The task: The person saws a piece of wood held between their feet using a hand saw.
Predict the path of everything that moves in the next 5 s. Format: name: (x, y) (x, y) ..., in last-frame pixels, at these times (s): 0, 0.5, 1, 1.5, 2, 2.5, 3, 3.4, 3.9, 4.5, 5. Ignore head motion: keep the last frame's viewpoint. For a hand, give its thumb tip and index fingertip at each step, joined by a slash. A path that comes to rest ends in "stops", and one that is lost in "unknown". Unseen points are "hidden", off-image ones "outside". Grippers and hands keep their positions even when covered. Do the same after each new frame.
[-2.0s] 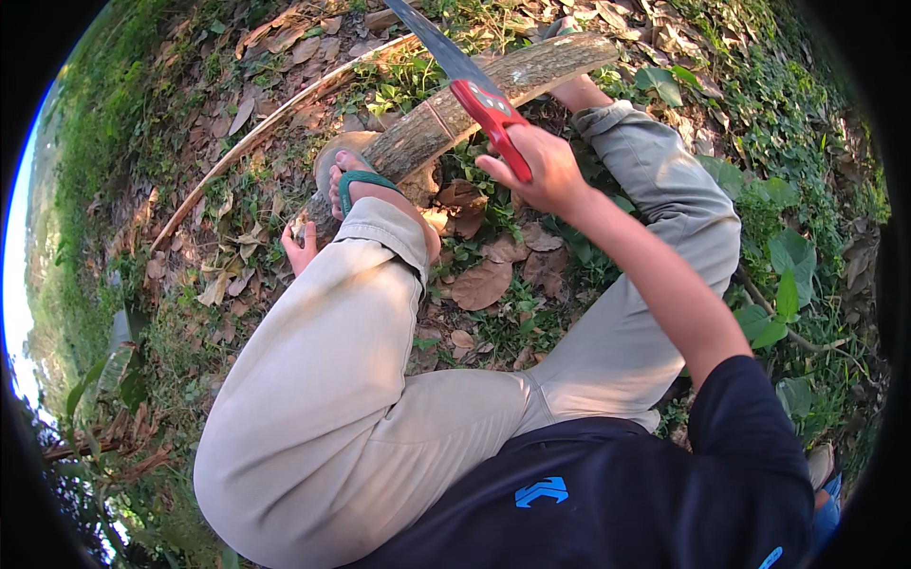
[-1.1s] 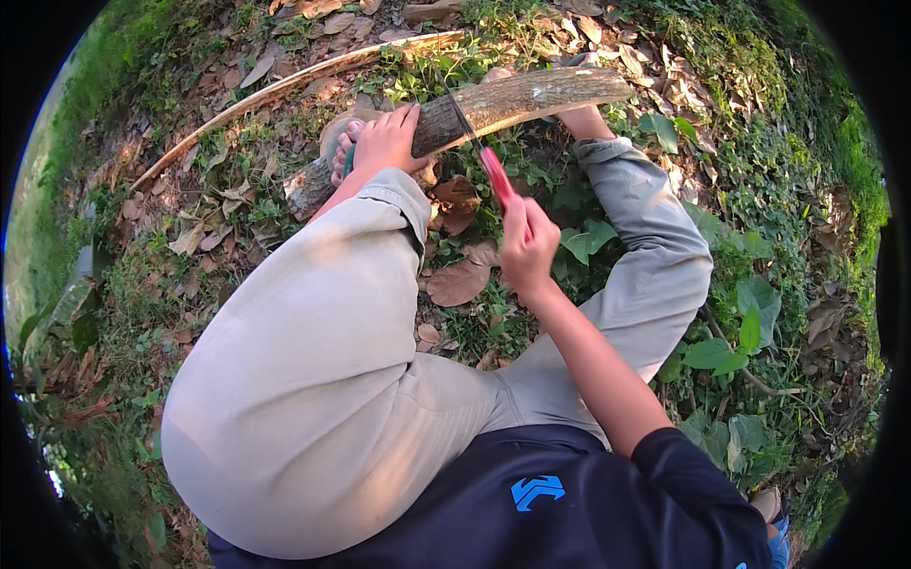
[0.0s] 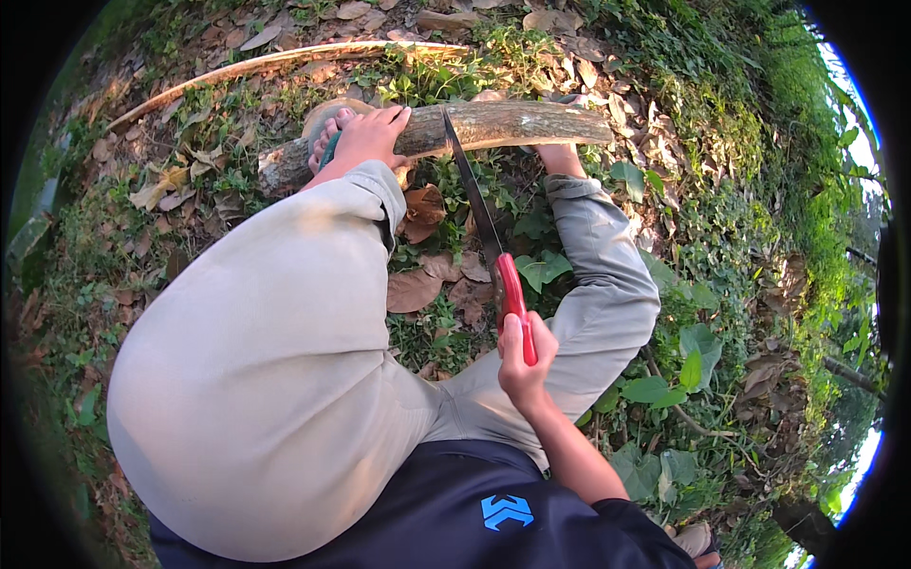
hand saw with red handle: (490, 235) (457, 125) (475, 201) (468, 191) (451, 108) (469, 174) (462, 173) (465, 114) (472, 196) (468, 191) (451, 119)
right hand: (510, 316)/(505, 335) (479, 145)/(482, 176) (491, 270)/(494, 291) (479, 263)/(482, 280) (458, 115)/(462, 138) (489, 219)/(500, 238) (463, 241)/(470, 251) (491, 115)/(490, 137) (486, 269)/(492, 282) (478, 270)/(482, 278) (476, 146)/(477, 162)

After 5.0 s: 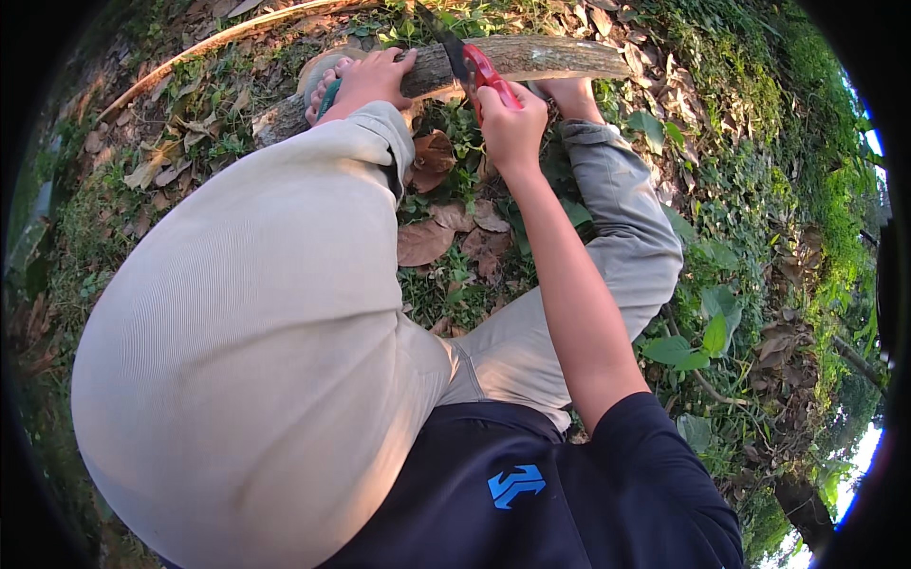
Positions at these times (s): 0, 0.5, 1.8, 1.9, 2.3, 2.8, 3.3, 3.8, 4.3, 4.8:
hand saw with red handle: (460, 61) (488, 117) (463, 67) (454, 75) (472, 84) (457, 92) (490, 101) (453, 94) (529, 116) (494, 104)
left hand: (404, 99)/(413, 50) (392, 112)/(399, 63) (417, 94)/(428, 65) (406, 93)/(417, 67) (413, 97)/(421, 74) (411, 111)/(422, 92) (407, 102)/(414, 87) (403, 91)/(410, 74) (409, 100)/(416, 88) (404, 99)/(411, 89)
right hand: (489, 89)/(491, 106) (523, 167)/(528, 189) (460, 123)/(463, 130) (457, 133)/(459, 144) (485, 138)/(496, 158) (448, 151)/(453, 157) (512, 152)/(517, 173) (450, 167)/(456, 174) (536, 221)/(532, 227) (514, 176)/(519, 190)

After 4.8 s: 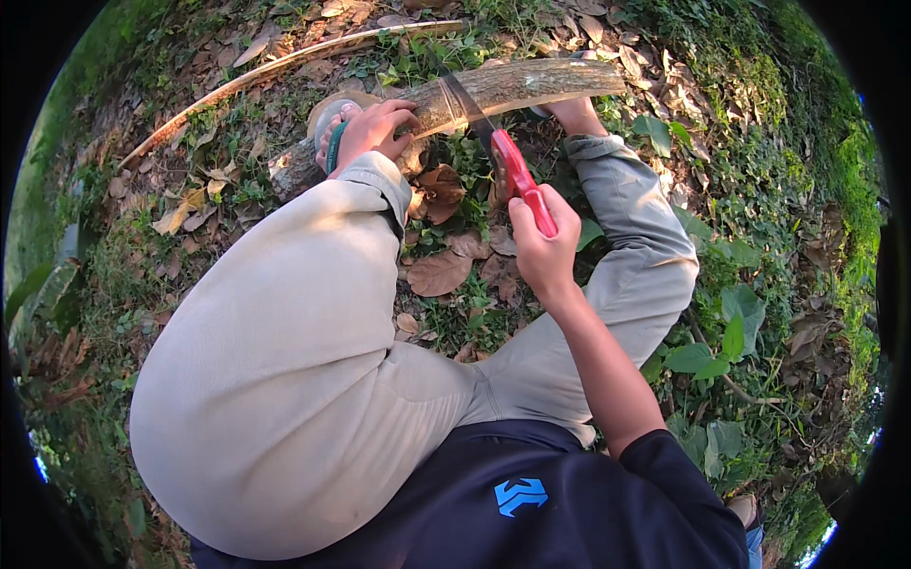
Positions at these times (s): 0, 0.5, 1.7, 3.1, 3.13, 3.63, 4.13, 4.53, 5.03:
hand saw with red handle: (487, 134) (486, 143) (506, 132) (489, 188) (483, 173) (486, 192) (485, 176) (454, 109) (446, 68)
right hand: (514, 202)/(521, 215) (516, 192)/(517, 207) (521, 225)/(527, 235) (512, 274)/(510, 275) (506, 245)/(506, 248) (500, 268)/(504, 273) (499, 244)/(503, 251) (471, 168)/(480, 178) (463, 110)/(470, 120)

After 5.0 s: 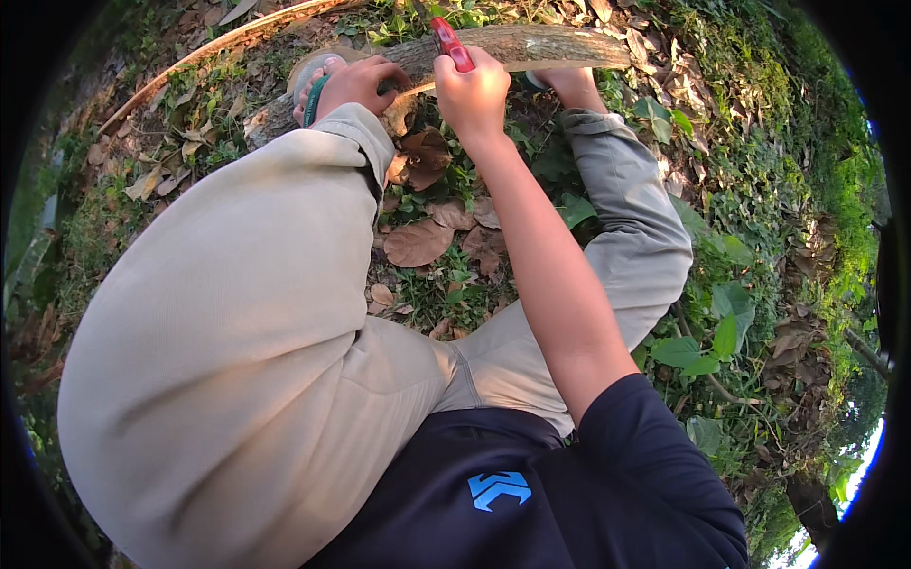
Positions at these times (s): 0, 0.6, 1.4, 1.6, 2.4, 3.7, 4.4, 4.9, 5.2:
hand saw with red handle: (437, 27) (454, 51) (474, 132) (450, 105) (454, 135) (472, 105) (437, 44) (435, 29) (480, 161)
right hand: (451, 72)/(459, 83) (475, 97)/(475, 110) (479, 216)/(481, 223) (450, 188)/(459, 196) (467, 206)/(474, 203) (505, 179)/(502, 187) (476, 84)/(482, 97) (457, 53)/(465, 69) (509, 239)/(508, 244)

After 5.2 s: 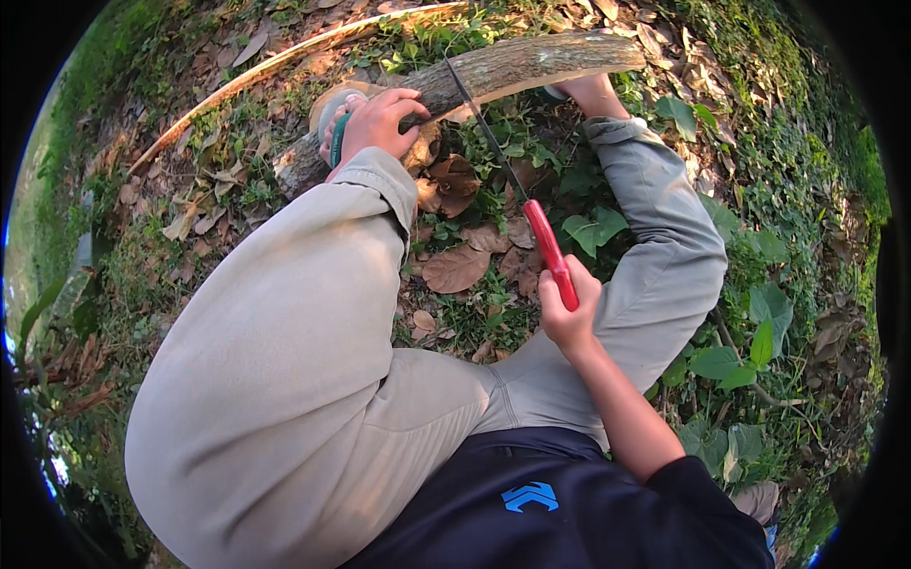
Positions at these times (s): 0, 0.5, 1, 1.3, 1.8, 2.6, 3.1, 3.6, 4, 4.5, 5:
hand saw with red handle: (515, 179) (511, 110) (516, 124) (474, 135) (468, 123) (468, 123) (460, 125) (481, 159) (528, 122) (465, 66) (474, 73)
left hand: (416, 127)/(423, 113) (417, 131)/(421, 125) (429, 140)/(430, 132) (421, 135)/(423, 129) (421, 137)/(425, 131) (420, 128)/(426, 125) (420, 126)/(423, 122) (418, 126)/(423, 122) (419, 123)/(424, 122) (424, 122)/(426, 121) (428, 124)/(431, 120)
right hand: (546, 261)/(545, 266) (539, 141)/(543, 149) (525, 234)/(534, 221) (448, 164)/(450, 149) (307, 200)/(325, 211) (563, 55)/(570, 38) (482, 230)/(485, 218) (481, 218)/(487, 228) (574, 182)/(574, 182) (482, 92)/(499, 108) (490, 121)/(498, 140)

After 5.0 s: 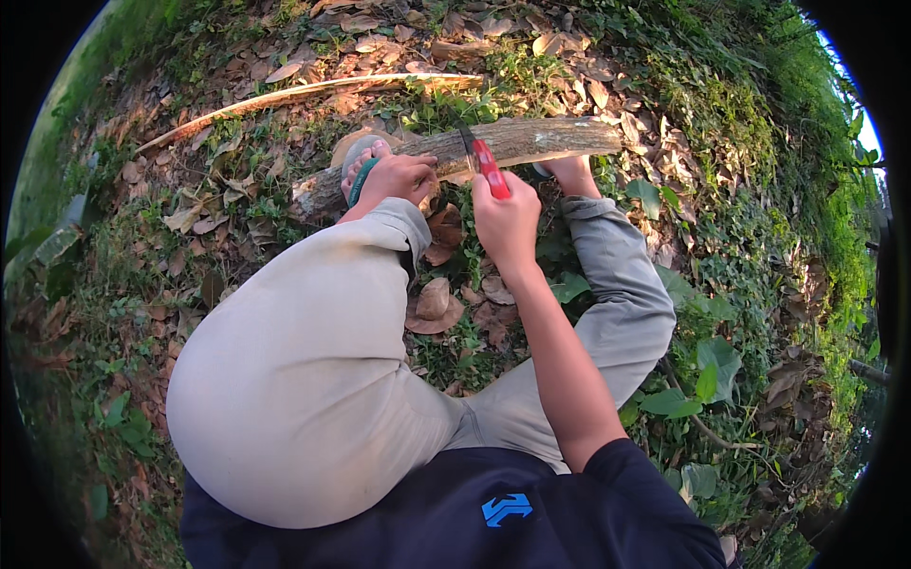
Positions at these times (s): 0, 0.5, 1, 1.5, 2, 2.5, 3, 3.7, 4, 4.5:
hand saw with red handle: (474, 147) (471, 161) (457, 157) (459, 154) (459, 159) (479, 157) (467, 159) (459, 166) (464, 164) (474, 145)
right hand: (485, 188)/(488, 205) (474, 200)/(479, 211) (471, 198)/(478, 208) (470, 198)/(477, 209) (468, 198)/(475, 208) (476, 200)/(479, 208) (476, 210)/(479, 218) (466, 224)/(469, 226) (473, 220)/(479, 228) (493, 159)/(500, 179)

